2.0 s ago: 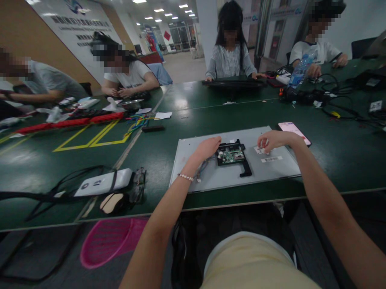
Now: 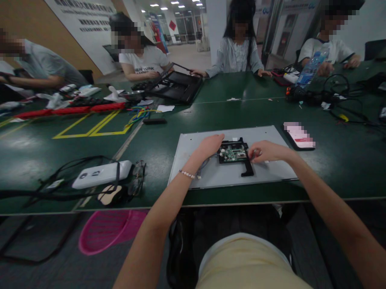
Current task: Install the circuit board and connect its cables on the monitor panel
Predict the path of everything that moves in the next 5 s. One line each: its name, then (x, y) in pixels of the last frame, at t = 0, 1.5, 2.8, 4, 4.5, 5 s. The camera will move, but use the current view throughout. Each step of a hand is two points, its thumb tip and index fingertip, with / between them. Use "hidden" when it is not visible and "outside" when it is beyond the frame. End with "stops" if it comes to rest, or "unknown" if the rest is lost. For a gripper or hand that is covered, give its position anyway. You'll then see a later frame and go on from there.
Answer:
left hand: (221, 141)/(222, 141) (221, 140)/(221, 141) (220, 141)/(222, 141) (248, 162)/(251, 160) stops

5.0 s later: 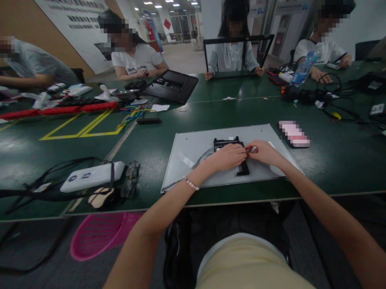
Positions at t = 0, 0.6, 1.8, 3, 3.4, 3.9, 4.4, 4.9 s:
long white tape strip: (188, 162) (188, 162) (188, 162) (188, 162) (188, 162) (190, 153) (202, 163) (203, 161)
left hand: (244, 160)/(244, 160) (244, 160)/(245, 159) (244, 160)/(244, 159) (223, 135)/(224, 133) (189, 147)/(181, 143) (184, 146)/(187, 146) (199, 155)/(201, 157) (201, 155)/(203, 153)
right hand: (249, 155)/(245, 153) (250, 154)/(244, 153) (248, 154)/(244, 153) (250, 146)/(245, 143) (241, 143)/(235, 144) (241, 141)/(236, 140) (224, 166)/(212, 159) (215, 184)/(206, 172)

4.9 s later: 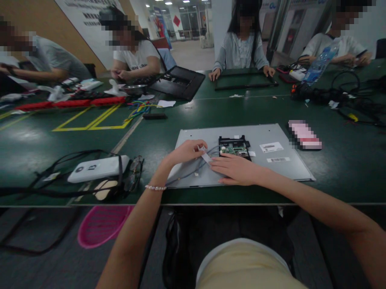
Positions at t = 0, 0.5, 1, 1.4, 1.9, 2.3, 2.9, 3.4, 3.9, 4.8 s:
left hand: (204, 152)/(206, 150) (205, 154)/(203, 156) (206, 158)/(202, 158) (206, 156)/(203, 157) (206, 159)/(202, 157) (207, 159)/(202, 157) (208, 156)/(202, 157) (207, 154)/(203, 156) (206, 152)/(200, 155) (206, 154)/(200, 155)
right hand: (218, 183)/(209, 170) (218, 180)/(209, 170) (219, 181)/(209, 171) (219, 179)/(210, 172) (219, 179)/(210, 173) (219, 179)/(210, 174) (220, 179)/(211, 175) stops

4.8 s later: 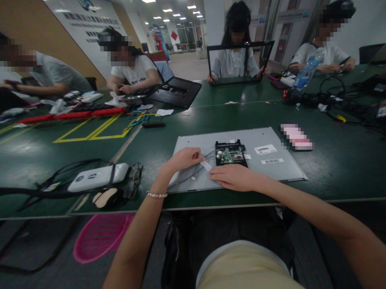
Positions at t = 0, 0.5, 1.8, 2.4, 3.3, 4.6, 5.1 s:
long white tape strip: (206, 165) (205, 164) (205, 164) (204, 163) (188, 160) hidden hidden
small white tape piece: (248, 157) (248, 157) (248, 157) (248, 157) (248, 157) (248, 154) (252, 150)
left hand: (204, 159)/(198, 160) (203, 158)/(197, 160) (202, 156)/(201, 155) (200, 154)/(199, 156) (190, 149)/(193, 144) (202, 154)/(203, 145) (205, 153)/(206, 143)
right hand: (219, 183)/(210, 181) (220, 183)/(210, 181) (220, 183)/(210, 181) (220, 183)/(210, 181) (221, 183)/(211, 181) (250, 155)/(247, 151) (255, 151)/(253, 150)

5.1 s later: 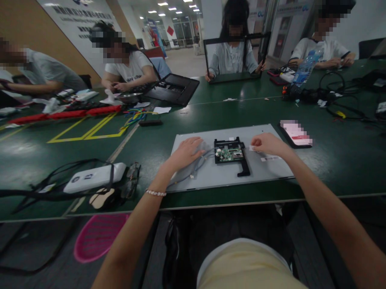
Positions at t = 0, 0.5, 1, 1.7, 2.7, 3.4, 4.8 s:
small white tape piece: (232, 139) (232, 139) (232, 140) (241, 131) (239, 132) (242, 131) (243, 131)
left hand: (204, 152)/(204, 141) (224, 143)/(223, 132) (224, 146)/(220, 133) (223, 144)/(221, 132) (224, 144)/(222, 131) (222, 143)/(220, 131) (216, 159)/(219, 137)
right hand: (254, 148)/(252, 148) (240, 139)/(237, 136) (231, 140)/(230, 142) (241, 133)/(239, 134) (240, 136)/(238, 129) (242, 134)/(239, 130) (245, 132)/(242, 133)

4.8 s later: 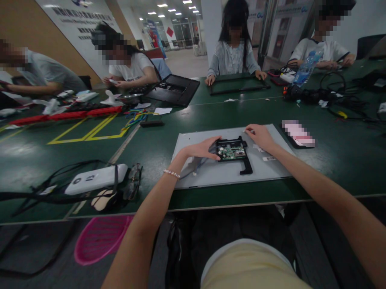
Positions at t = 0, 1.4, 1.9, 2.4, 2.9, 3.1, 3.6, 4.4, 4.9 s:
small white tape piece: (245, 131) (245, 133) (243, 133) (233, 132) (224, 137) stops
right hand: (248, 132)/(244, 132) (245, 135)/(244, 135) (247, 134)/(243, 134) (237, 133)/(231, 133) (228, 139)/(224, 141) (228, 138)/(224, 139) (229, 138)/(224, 138) (254, 144)/(249, 141) (259, 148)/(256, 148)

